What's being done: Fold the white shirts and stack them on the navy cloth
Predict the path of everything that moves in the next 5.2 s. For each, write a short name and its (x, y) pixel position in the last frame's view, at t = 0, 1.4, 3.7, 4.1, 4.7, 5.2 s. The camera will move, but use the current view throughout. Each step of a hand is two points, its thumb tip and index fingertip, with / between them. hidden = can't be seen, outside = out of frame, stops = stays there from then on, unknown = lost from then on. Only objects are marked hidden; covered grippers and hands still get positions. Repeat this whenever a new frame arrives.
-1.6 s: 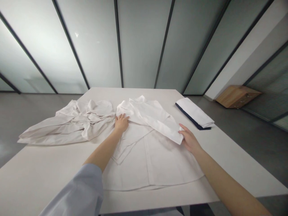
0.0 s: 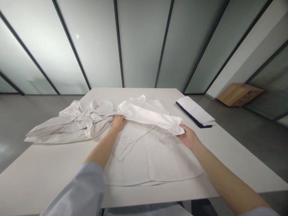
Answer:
white button-up shirt: (148, 139) (146, 142) (143, 143) (146, 143) stops
left hand: (124, 120)/(126, 118) (129, 117)/(128, 125) (120, 103)/(117, 98) (134, 121)/(131, 115) (127, 120)/(124, 115) (120, 120)/(121, 115)
right hand: (178, 125)/(172, 122) (163, 124)/(162, 120) (162, 126)/(162, 122) (163, 125)/(162, 121) (164, 125)/(164, 120) (166, 125)/(165, 122)

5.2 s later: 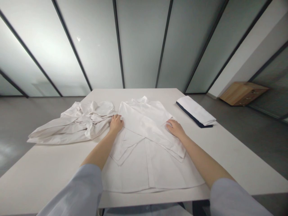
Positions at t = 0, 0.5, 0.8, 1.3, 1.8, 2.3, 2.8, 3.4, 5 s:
white button-up shirt: (147, 143) (146, 143) (147, 144) (146, 144) (147, 145) (146, 144) (146, 144) (147, 149) (143, 150)
left hand: (120, 121)/(121, 116) (118, 121)/(121, 119) (115, 121)/(117, 120) (129, 123)/(127, 118) (128, 123)/(126, 117) (129, 123)/(126, 118) (128, 123)/(126, 118) (128, 125)/(125, 121) (134, 112)/(134, 112)
right hand: (167, 125)/(165, 122) (166, 127)/(167, 120) (167, 127)/(168, 123) (163, 124)/(163, 119) (162, 124)/(163, 119) (162, 124)/(163, 119) (162, 125)/(163, 120) (163, 129)/(164, 125) (150, 111)/(149, 110)

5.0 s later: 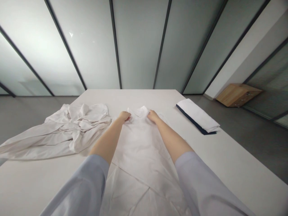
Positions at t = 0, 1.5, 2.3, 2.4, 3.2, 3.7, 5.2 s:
white button-up shirt: (141, 159) (144, 158) (143, 142) (143, 139) (142, 133) (142, 131) (143, 118)
left hand: (131, 116)/(131, 116) (137, 129)/(133, 124) (139, 125)/(134, 118) (139, 127)/(134, 120) (132, 132)/(129, 132) (138, 142)/(132, 135) (136, 140)/(138, 137)
right hand: (148, 115)/(147, 114) (143, 123)/(145, 117) (143, 128)/(147, 121) (142, 127)/(146, 120) (153, 134)/(155, 134) (149, 136)/(152, 133) (147, 142)/(146, 133)

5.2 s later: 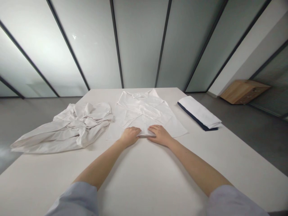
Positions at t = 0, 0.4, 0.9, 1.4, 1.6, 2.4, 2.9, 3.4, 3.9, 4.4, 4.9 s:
white button-up shirt: (145, 115) (143, 114) (145, 115) (147, 113) (145, 112) (145, 122) (145, 125) (145, 130) (145, 132) (143, 133) (142, 133)
left hand: (138, 137)/(140, 133) (117, 132)/(125, 127) (108, 132)/(115, 131) (97, 94)/(100, 97) (112, 91)/(109, 86) (139, 130)/(134, 125) (145, 134)/(140, 124) (133, 122)/(128, 119) (129, 122)/(127, 119) (128, 121)/(129, 116) (129, 124)/(128, 116)
right hand: (149, 138)/(147, 130) (168, 132)/(160, 125) (183, 131)/(177, 128) (198, 96)/(195, 97) (175, 91)/(175, 88) (157, 120)/(161, 114) (148, 127)/(152, 120) (159, 121)/(161, 120) (159, 120)/(160, 119) (159, 122)/(157, 115) (159, 125)/(155, 116)

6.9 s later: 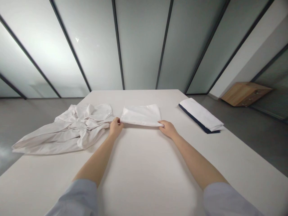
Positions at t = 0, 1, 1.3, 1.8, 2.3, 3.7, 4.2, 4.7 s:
white button-up shirt: (141, 116) (142, 117) (142, 117) (143, 120) (142, 121) (140, 125) stops
left hand: (121, 124)/(121, 121) (121, 121)/(121, 123) (120, 122)/(120, 117) (126, 129)/(128, 121) (125, 128)/(129, 123) (128, 124)/(123, 117) (120, 120)/(118, 115) (120, 120)/(118, 116)
right hand: (161, 127)/(156, 123) (160, 127)/(157, 123) (160, 127)/(157, 123) (164, 125)/(163, 126) (159, 129)/(156, 125) (156, 126)/(155, 124) (150, 125)/(147, 119) (148, 129)/(148, 128)

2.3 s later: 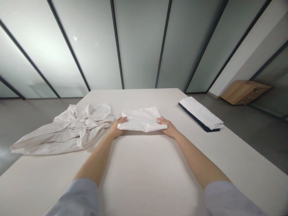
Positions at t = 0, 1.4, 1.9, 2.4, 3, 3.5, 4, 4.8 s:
white button-up shirt: (142, 120) (140, 124) (141, 124) (139, 126) (164, 122) (193, 113) (198, 108) (203, 110)
left hand: (125, 127)/(128, 123) (128, 123)/(123, 117) (120, 119)/(117, 115) (119, 119)/(117, 116) (120, 119)/(119, 116) (120, 119)/(119, 117) (120, 120)/(118, 117) (126, 126)/(127, 124)
right hand: (159, 129)/(156, 124) (156, 125)/(155, 123) (150, 125)/(147, 119) (148, 129)/(147, 127) (170, 125)/(170, 123) (196, 110)/(204, 114) (202, 113)/(212, 110) (151, 126)/(151, 121)

